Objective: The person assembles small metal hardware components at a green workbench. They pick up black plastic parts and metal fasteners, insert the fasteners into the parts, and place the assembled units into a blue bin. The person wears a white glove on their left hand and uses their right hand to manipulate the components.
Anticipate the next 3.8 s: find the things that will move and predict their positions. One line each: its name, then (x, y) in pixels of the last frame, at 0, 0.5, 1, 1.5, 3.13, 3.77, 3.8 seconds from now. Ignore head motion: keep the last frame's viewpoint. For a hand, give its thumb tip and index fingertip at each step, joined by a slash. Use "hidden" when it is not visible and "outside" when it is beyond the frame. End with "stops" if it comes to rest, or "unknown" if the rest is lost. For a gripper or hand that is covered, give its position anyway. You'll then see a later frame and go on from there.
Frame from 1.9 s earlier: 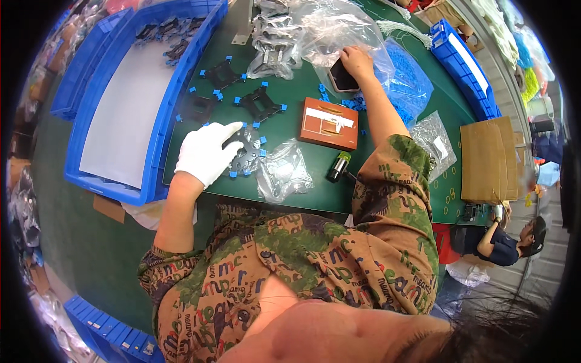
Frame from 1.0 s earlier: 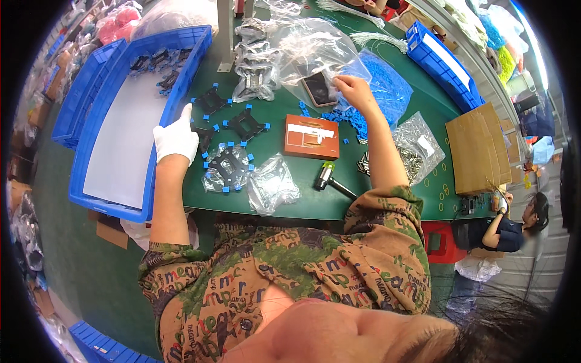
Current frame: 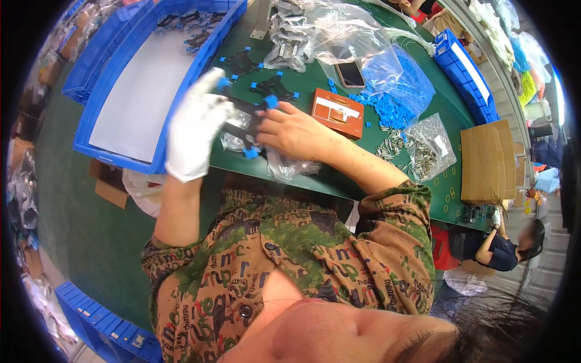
black X-shaped bracket with blue tips: (240, 116) (243, 124) (252, 127) stops
small clear plastic bag: (241, 124) (254, 130) (262, 129) stops
left hand: (226, 108)/(218, 75) (231, 114)/(224, 91) (240, 117)/(236, 92) (242, 113)/(248, 94) (225, 68)/(228, 61) (228, 56)/(232, 50) (227, 57)/(232, 51)
right hand: (275, 144)/(264, 138) (289, 147)/(276, 137) (300, 147)/(293, 137) (293, 149)/(283, 138) (325, 123)/(319, 111) (358, 63)/(357, 56) (357, 59)/(356, 51)

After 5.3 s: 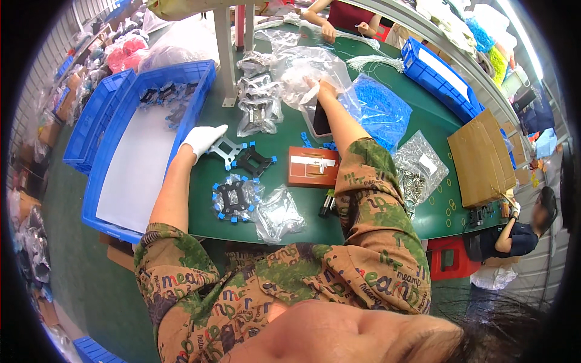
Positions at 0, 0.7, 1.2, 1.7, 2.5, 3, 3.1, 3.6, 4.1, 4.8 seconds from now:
black X-shaped bracket with blue tips: (225, 150) (223, 156) (231, 154) (220, 136) (237, 175) (212, 179) (206, 182) (183, 197) (179, 197) (234, 178)
small clear plastic bag: hidden hidden (308, 100) (324, 121) (256, 181) (244, 180) (248, 180) (222, 128) (240, 162) (246, 182)
large clear plastic bag: (309, 75) (302, 80) (310, 79) (320, 85) stops
left hand: (224, 127)/(218, 143) (226, 133)/(214, 152) (232, 137)/(228, 147) (207, 125)/(213, 129) (212, 170)/(222, 168) (191, 174)/(199, 170) (185, 177)/(192, 173) (162, 193)/(169, 189) (159, 195)/(165, 185) (209, 173)/(218, 168)
right hand: (305, 79)/(318, 80) (295, 72)/(305, 76) (327, 85)/(326, 83) (341, 117)/(336, 111) (263, 164)/(262, 156) (252, 187)/(264, 178) (252, 173)/(264, 165) (255, 114)/(244, 114) (221, 139)/(223, 139) (240, 159)/(242, 155)

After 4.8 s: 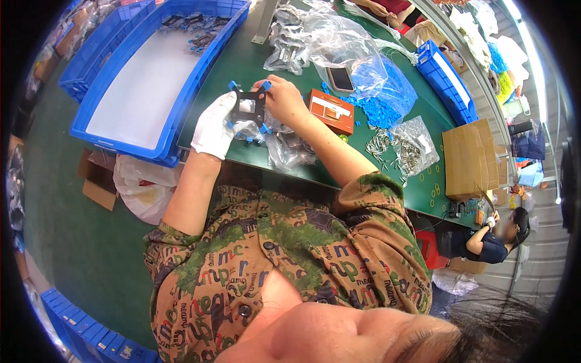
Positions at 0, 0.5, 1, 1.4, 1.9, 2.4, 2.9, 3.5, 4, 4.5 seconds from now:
black X-shaped bracket with blue tips: (249, 107) (248, 108) (246, 106) (242, 110) (247, 113) (246, 115) (246, 115) (248, 117) (255, 117) (259, 123)
left hand: (228, 95)/(237, 93) (229, 95)/(237, 94) (236, 92)/(238, 91) (235, 93)/(239, 95) (244, 94)/(245, 94) (245, 94)/(244, 95) (244, 96)/(242, 94) (244, 100)/(239, 96) (252, 110)/(251, 104) (257, 119)/(260, 111)
right hand: (257, 93)/(258, 90) (282, 118)/(275, 109) (281, 135)/(269, 128) (281, 133)/(269, 128) (280, 134)/(272, 126) (265, 100)/(265, 97) (256, 100)/(256, 97) (271, 99)/(269, 95) (297, 112)/(295, 108) (308, 130)/(306, 124)

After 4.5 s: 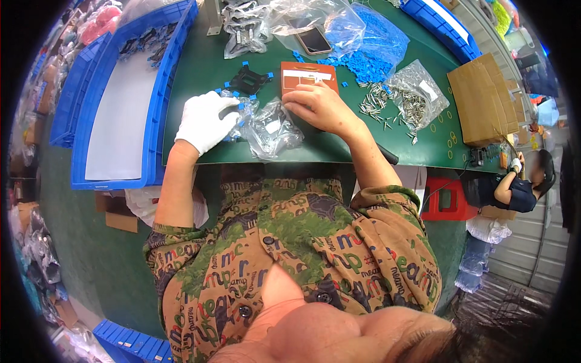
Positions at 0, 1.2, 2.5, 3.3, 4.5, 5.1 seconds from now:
black X-shaped bracket with blue tips: (238, 115) (238, 111) (224, 116) (207, 125) stops
black X-shaped bracket with blue tips: (248, 81) (248, 81) (248, 81) (248, 81) (247, 81) (204, 72)
small clear plastic bag: hidden hidden (301, 20) (195, 113) (215, 113) (210, 112)
large clear plastic bag: (313, 16) (313, 16) (302, 4) (304, 10) stops
left hand: (233, 113)/(235, 104) (238, 118)/(238, 109) (231, 129)/(232, 119) (185, 113)/(184, 102) (246, 74)/(233, 75) (194, 70)/(195, 76)
right hand: (288, 108)/(286, 102) (324, 46)/(322, 42) (305, 19)/(306, 20) (229, 133)/(223, 128) (240, 141)/(230, 132) (237, 141)/(227, 132)

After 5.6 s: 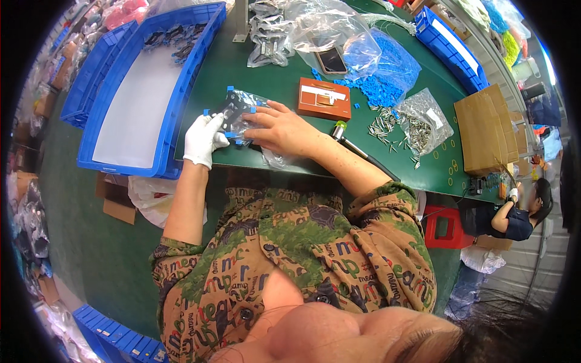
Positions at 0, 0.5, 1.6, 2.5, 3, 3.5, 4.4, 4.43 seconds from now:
small clear plastic bag: (248, 110) (258, 115) (254, 121) stops
left hand: (220, 114)/(219, 117) (222, 114)/(220, 121) (219, 110)/(218, 117) (215, 125)/(209, 132) (214, 128)/(209, 131) (215, 140)/(228, 129) (208, 139)/(219, 130) (207, 140)/(219, 131)
right hand: (258, 144)/(248, 136) (277, 133)/(271, 123) (267, 129)/(260, 120) (261, 135)/(252, 123) (261, 135)/(252, 123) (261, 136)/(252, 124) (256, 143)/(248, 130) (255, 146)/(247, 133)

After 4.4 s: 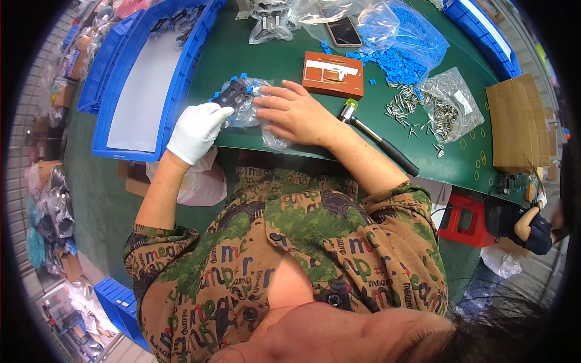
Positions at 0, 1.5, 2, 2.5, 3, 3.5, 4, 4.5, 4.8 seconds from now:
black X-shaped bracket with blue tips: (233, 95) (235, 93) (234, 91) (238, 91) (239, 90) (240, 88) (242, 89) (246, 88) (247, 88)
left hand: (219, 121)/(230, 111) (241, 104)/(233, 94) (239, 103)/(228, 101) (238, 107)/(236, 99) (240, 105)/(229, 102) (241, 100)/(227, 95) (244, 102)/(249, 94) (251, 99)/(254, 91) (251, 101)/(259, 93)
right hand: (270, 125)/(261, 112) (280, 104)/(277, 97) (277, 109)/(274, 102) stops

